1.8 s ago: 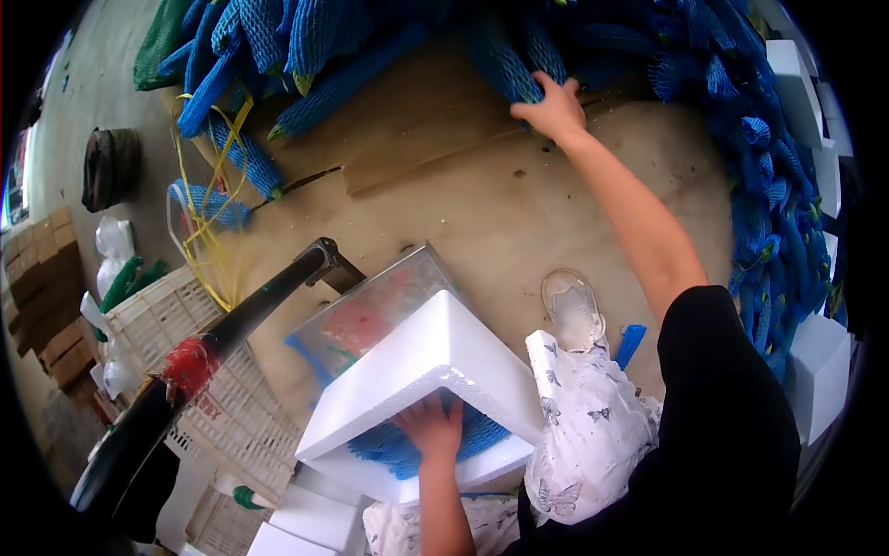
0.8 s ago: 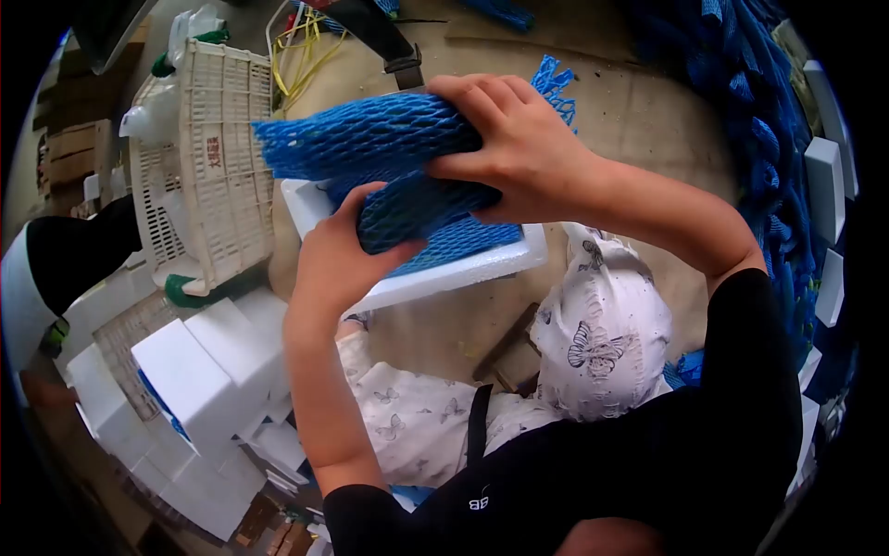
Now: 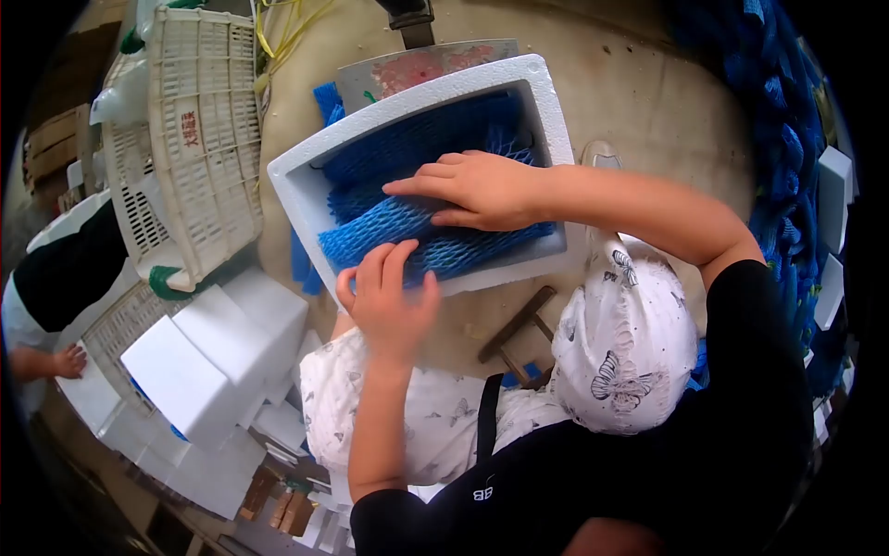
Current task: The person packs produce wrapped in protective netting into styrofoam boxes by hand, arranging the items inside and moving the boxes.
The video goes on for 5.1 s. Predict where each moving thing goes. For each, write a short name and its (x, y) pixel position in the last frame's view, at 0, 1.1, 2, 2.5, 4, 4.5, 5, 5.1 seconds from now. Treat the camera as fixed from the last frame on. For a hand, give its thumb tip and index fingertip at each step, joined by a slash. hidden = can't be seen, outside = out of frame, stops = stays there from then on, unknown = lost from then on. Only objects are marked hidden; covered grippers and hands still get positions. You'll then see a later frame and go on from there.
white styrofoam box: (421, 181) (421, 181) (421, 181) (421, 181) (452, 186) (446, 190) (421, 192) (421, 192)
pair of gourds in blue netting: (424, 229) (443, 234) stops
gourd in blue netting: hidden (568, 53) (462, 49) hidden hidden hidden hidden hidden
gourd in blue netting: hidden hidden hidden hidden (605, 130) (629, 99) (610, 88) (590, 54)
gourd in blue netting: hidden hidden hidden hidden (692, 42) (639, 75) (624, 77) (602, 32)
left hand: (428, 278)/(407, 244) (447, 225)/(436, 199) (432, 232)/(412, 217) (444, 225)/(427, 201) (449, 213)/(425, 198) (445, 209)/(424, 191) (438, 216)/(425, 194) (438, 219)/(427, 198)
right hand: (436, 231)/(397, 199) (637, 98)/(628, 54) (530, 239)/(426, 143) (357, 488)/(311, 491) (701, 37)/(688, 24) (607, 70)/(606, 39) (625, 133)/(630, 72) (617, 131)/(619, 37)

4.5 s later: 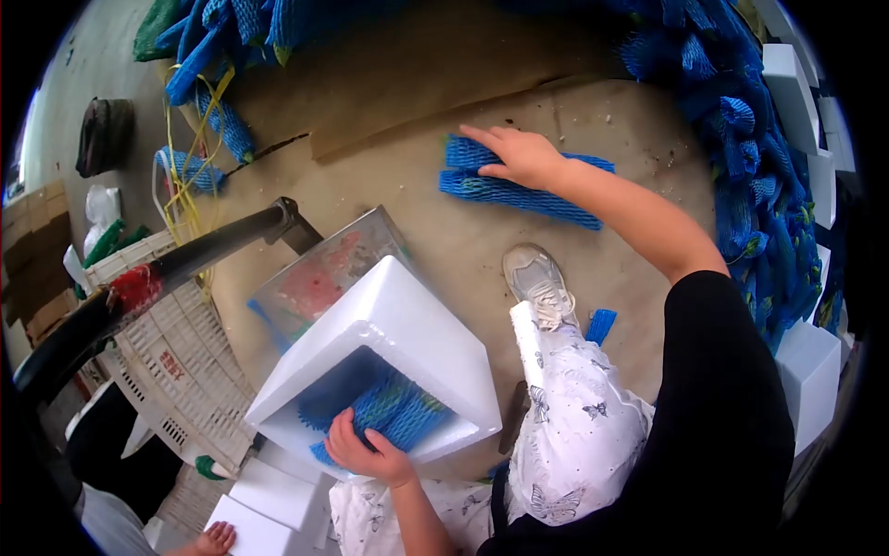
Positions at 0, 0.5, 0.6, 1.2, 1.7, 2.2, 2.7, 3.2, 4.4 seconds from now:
white styrofoam box: (375, 378) (354, 389) stops
gourd in blue netting: (517, 197) (487, 207) (404, 287) (324, 435) (324, 435) (332, 417) (308, 434) (334, 433) hidden
gourd in blue netting: (521, 156) (499, 181) (409, 244) (303, 397) (303, 397) (303, 397) (303, 397) (310, 396) (304, 412)
left hand: (367, 426)/(348, 411) (366, 426)/(350, 414) (367, 428)/(352, 419) (379, 540)/(375, 541) (394, 534)/(389, 539) (317, 434)/(299, 423) (279, 446)/(254, 442) (307, 432)/(287, 418) (354, 426)/(323, 418)
right hand: (481, 176)/(469, 133) (522, 244)/(504, 171) (476, 325)/(424, 251) (424, 540)/(359, 542) (433, 515)/(426, 507) (369, 406)/(364, 384) (354, 402)/(353, 369) (369, 412)/(361, 377) (361, 415)/(334, 384)

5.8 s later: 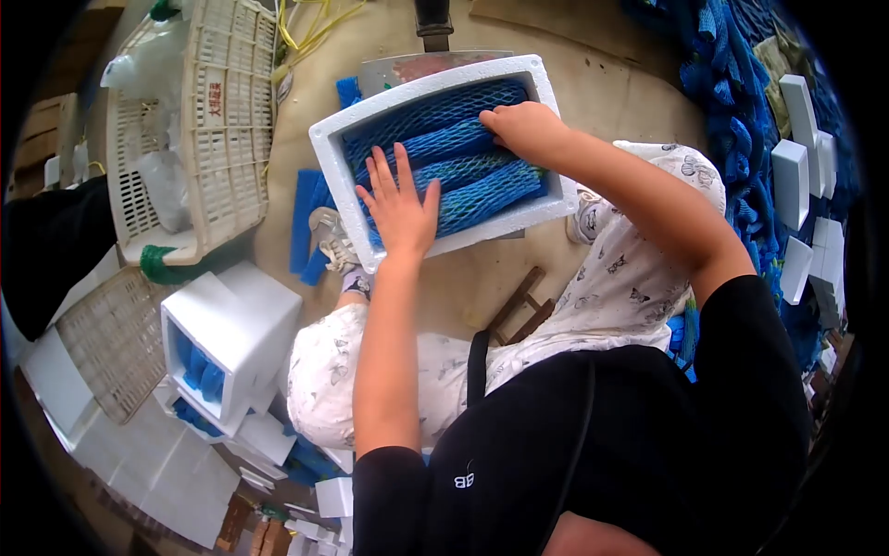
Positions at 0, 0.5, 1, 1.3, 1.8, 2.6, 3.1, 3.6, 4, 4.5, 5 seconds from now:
gourd in blue netting: (438, 143) (447, 148) (447, 148) (447, 148) (447, 148) (447, 148) (447, 148) (447, 148) (447, 148) (463, 140) (469, 205)
gourd in blue netting: hidden (457, 210) (467, 210) (293, 186) (480, 208) (464, 206) (470, 182) (604, 68) (524, 60) (551, 65) (374, 156)
left hand: (436, 180)/(401, 141) (430, 182)/(396, 148) (457, 227)/(441, 201) (377, 195)/(318, 182) (431, 225)/(412, 192) (417, 231)/(412, 214) (384, 170)/(390, 167) (448, 203)/(439, 166) (439, 172)/(413, 141) (440, 165)/(425, 132) (450, 194)/(426, 165)
right hand: (500, 138)/(496, 122) (494, 212)/(492, 194) (527, 195)/(500, 163) (387, 173)/(372, 78) (465, 242)/(438, 224) (522, 205)/(513, 179) (528, 199)/(526, 151) (588, 92)/(601, 55) (553, 121)/(564, 85) (561, 122)/(572, 85) (435, 166)/(416, 110)

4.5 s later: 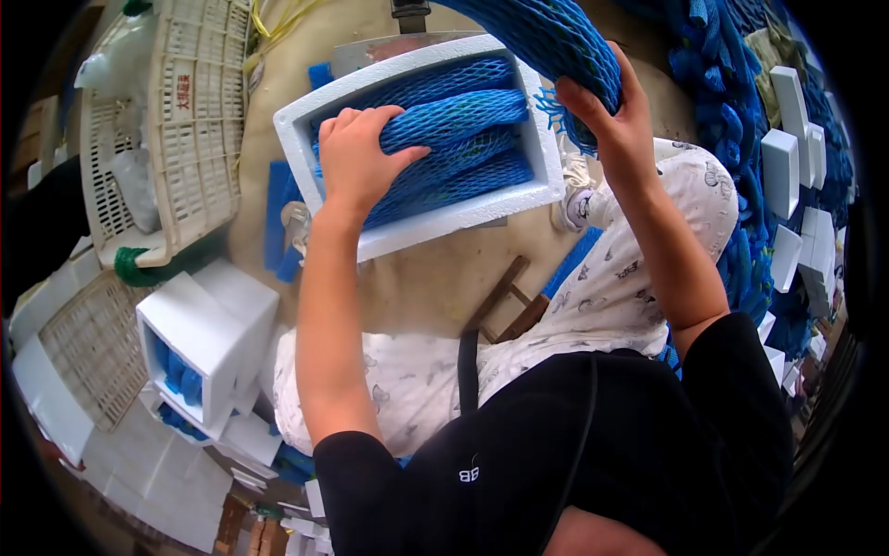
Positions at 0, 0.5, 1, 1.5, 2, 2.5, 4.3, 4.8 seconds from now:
white styrofoam box: hidden hidden hidden hidden hidden hidden (693, 444) (685, 421)
gourd in blue netting: (442, 120) (449, 191) (442, 199) (442, 199) (442, 199) (442, 199) hidden hidden
gourd in blue netting: (542, 31) (339, 137) (414, 143) (405, 148) (396, 137) (414, 135) hidden hidden
left hand: (417, 149)/(400, 113) (428, 180)/(401, 148) (389, 182)/(365, 160) (369, 184)/(361, 151) (353, 157)/(348, 129) (437, 179)/(392, 132) (440, 159)/(429, 96) (542, 188)/(553, 155)
right hand: (554, 94)/(565, 56) (410, 148)/(388, 85) (479, 144)/(451, 112) (445, 127)/(434, 112) (438, 131)/(428, 115) (461, 123)/(456, 98) (693, 406)/(706, 410) (701, 438)/(707, 452)

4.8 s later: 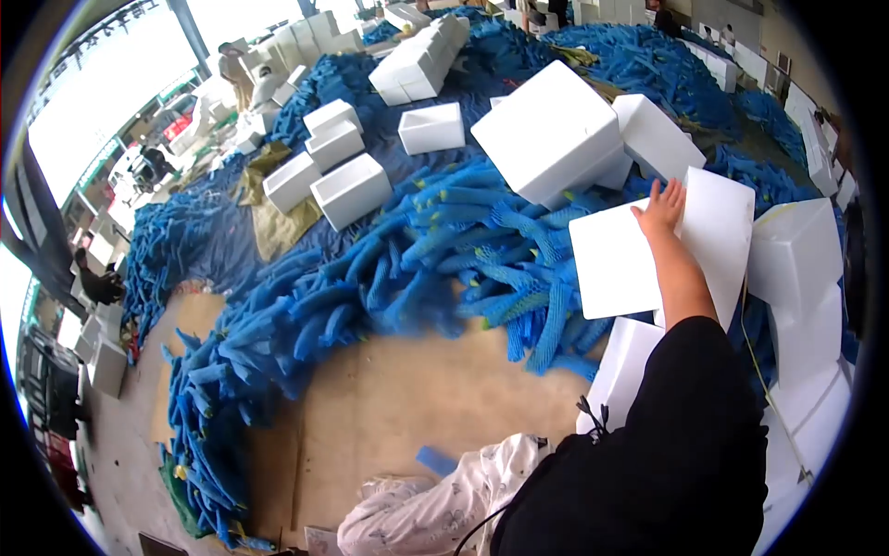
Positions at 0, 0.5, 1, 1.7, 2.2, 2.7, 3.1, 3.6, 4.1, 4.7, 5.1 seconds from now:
white styrofoam box: (717, 236) (591, 257) (450, 277) (351, 299) (347, 302) (192, 457) outside outside outside outside outside
white styrofoam box: (618, 261) (556, 310) (492, 354) (429, 396) (429, 396) (429, 396) (429, 396) (429, 396) (429, 396) (429, 396) (370, 392)

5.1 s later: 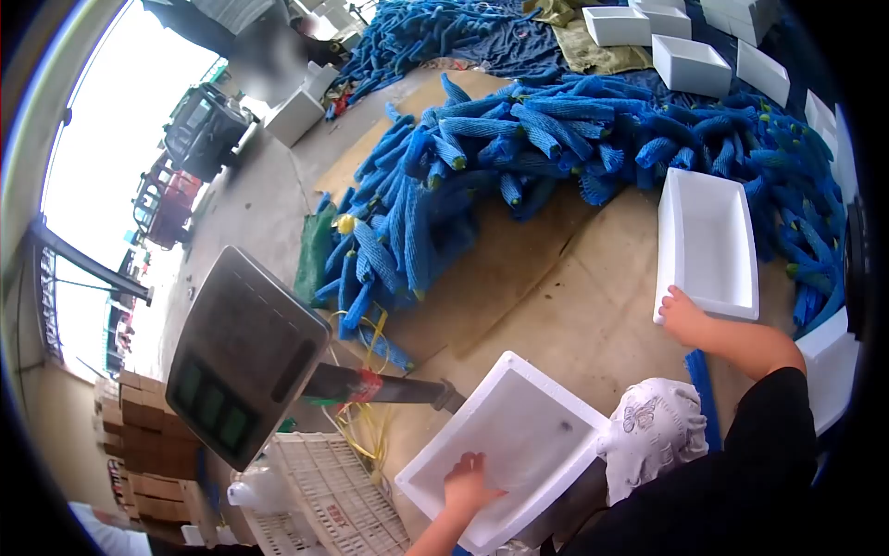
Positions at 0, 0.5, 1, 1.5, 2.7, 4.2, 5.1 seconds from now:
white styrofoam box: (503, 452) (510, 445) (506, 451) (526, 424) (515, 453) (520, 451) (516, 460)
white styrofoam box: (708, 247) (725, 286) (772, 277) stops
gourd in blue netting: hidden hidden hidden (595, 176) (587, 219) (591, 365) (591, 365)
left hand: (503, 490)/(486, 460) (518, 466)/(507, 430) (504, 467)/(498, 426) (546, 482)/(526, 449) (551, 481)/(522, 455) (552, 470)/(530, 450) (554, 477)/(527, 461)
right hand: (667, 347)/(662, 326) (712, 315)/(718, 286) (559, 412)/(544, 359) (536, 352)/(514, 320) (621, 238)/(603, 204) (549, 213)/(540, 185) (516, 209)/(524, 179)

